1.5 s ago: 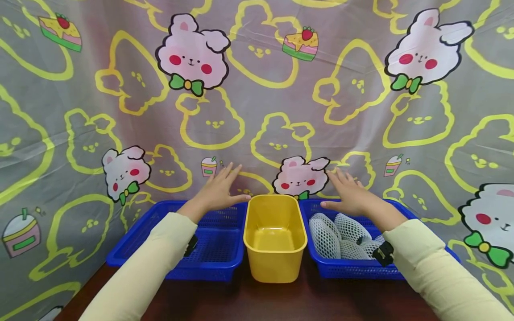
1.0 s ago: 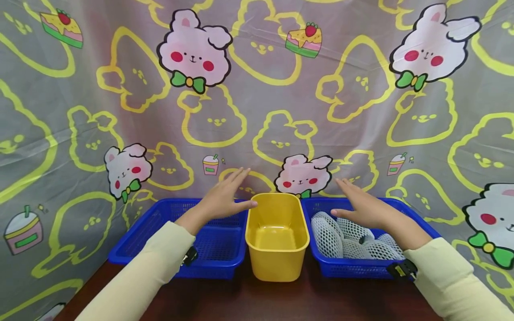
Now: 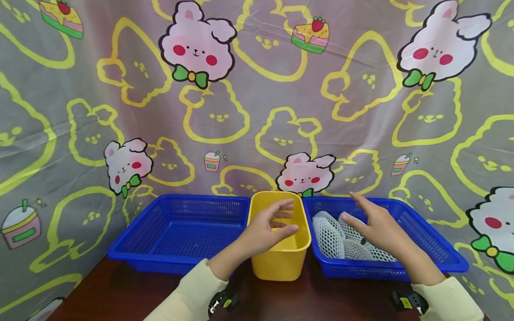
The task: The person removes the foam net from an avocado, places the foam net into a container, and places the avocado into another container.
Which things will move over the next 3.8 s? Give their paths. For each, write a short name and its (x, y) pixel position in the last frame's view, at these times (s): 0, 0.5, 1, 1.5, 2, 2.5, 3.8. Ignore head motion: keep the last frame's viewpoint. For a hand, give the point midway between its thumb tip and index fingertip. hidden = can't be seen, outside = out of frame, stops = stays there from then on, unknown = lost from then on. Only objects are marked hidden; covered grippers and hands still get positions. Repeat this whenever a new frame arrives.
left hand: (297, 213) (324, 247) (328, 275) (328, 274) (326, 265) stops
right hand: (346, 205) (349, 213) (342, 225) (334, 231) (328, 234) (326, 242) (328, 243)

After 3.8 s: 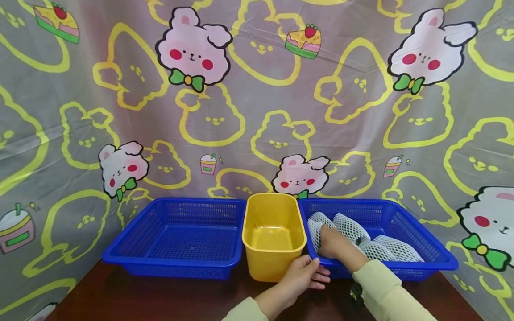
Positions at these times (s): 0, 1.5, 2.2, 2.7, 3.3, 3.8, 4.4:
white foam net sleeve: (316, 235) (324, 227) (334, 220) (334, 221) (330, 228) (321, 237) (303, 258)
dark green avocado: (317, 237) (325, 229) (335, 222) (335, 223) (331, 230) (322, 239) (304, 259)
left hand: (321, 264) (322, 265) (322, 266) (318, 270) (305, 277) (291, 279) (274, 283)
right hand: (323, 244) (329, 231) (335, 222) (335, 223) (329, 228) (319, 240) (301, 263)

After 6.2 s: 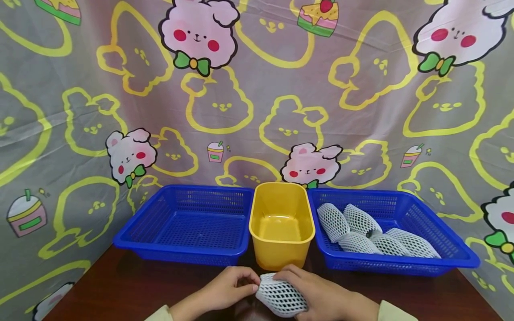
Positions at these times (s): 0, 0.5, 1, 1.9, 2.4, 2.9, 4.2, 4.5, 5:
dark green avocado: (284, 296) (285, 295) (286, 297) (288, 296) (287, 296) (285, 295) (279, 293) (275, 291) (267, 288)
left hand: (259, 289) (260, 290) (262, 293) (269, 289) (273, 293) (279, 299) (273, 299) (271, 295) (264, 291)
right hand: (282, 299) (286, 294) (294, 295) (294, 301) (293, 302) (293, 301) (296, 301) (296, 300) (299, 298)

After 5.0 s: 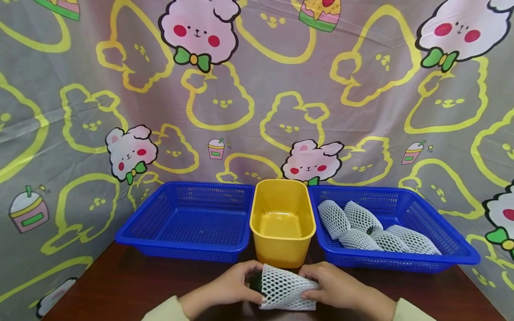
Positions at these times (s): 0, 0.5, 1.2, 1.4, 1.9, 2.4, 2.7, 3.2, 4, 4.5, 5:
white foam net sleeve: (288, 289) (291, 289) (291, 290) (291, 291) (292, 292) (292, 293) (295, 292) (302, 284) (301, 247) (290, 209) (286, 201)
dark green avocado: (268, 284) (264, 285) (261, 286) (262, 286) (261, 288) (260, 288) (256, 286) (251, 282) (248, 280) stops
left hand: (265, 287) (260, 288) (259, 289) (260, 289) (260, 290) (259, 291) (257, 289) (250, 285) stops
right hand: (300, 294) (304, 293) (302, 292) (300, 292) (298, 295) (301, 296) (304, 294) (313, 287) (312, 250) (301, 212) (293, 207)

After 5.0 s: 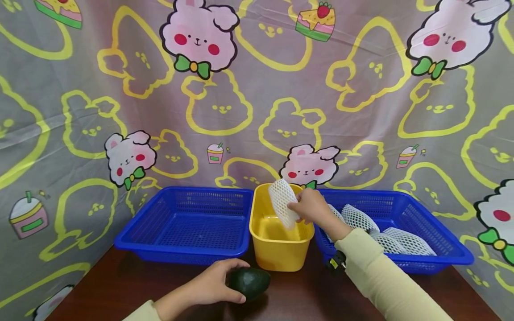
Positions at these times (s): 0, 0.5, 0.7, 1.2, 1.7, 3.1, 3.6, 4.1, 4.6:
white foam net sleeve: (285, 204) (281, 212) (281, 214) (280, 214) (281, 217) (291, 227) stops
dark green avocado: (247, 282) (246, 281) (246, 281) (246, 282) (245, 282) (242, 282) (236, 280) (226, 260) (208, 233)
left hand: (248, 285) (246, 285) (246, 284) (246, 285) (245, 286) (241, 284) (234, 283) (223, 260) (207, 234)
right hand: (292, 210) (287, 215) (287, 216) (286, 218) (287, 221) (282, 216) (275, 217) (264, 223) (251, 244)

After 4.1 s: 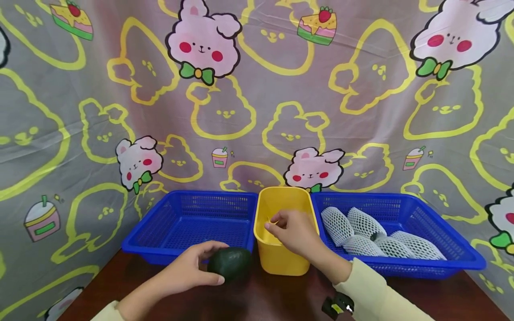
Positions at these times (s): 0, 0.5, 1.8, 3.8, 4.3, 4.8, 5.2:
dark green avocado: (230, 263) (212, 236) (178, 224) hidden (172, 240) stops
left hand: (227, 263) (211, 237) (175, 227) unknown
right hand: (268, 226) (255, 247) (241, 266) (242, 256) stops

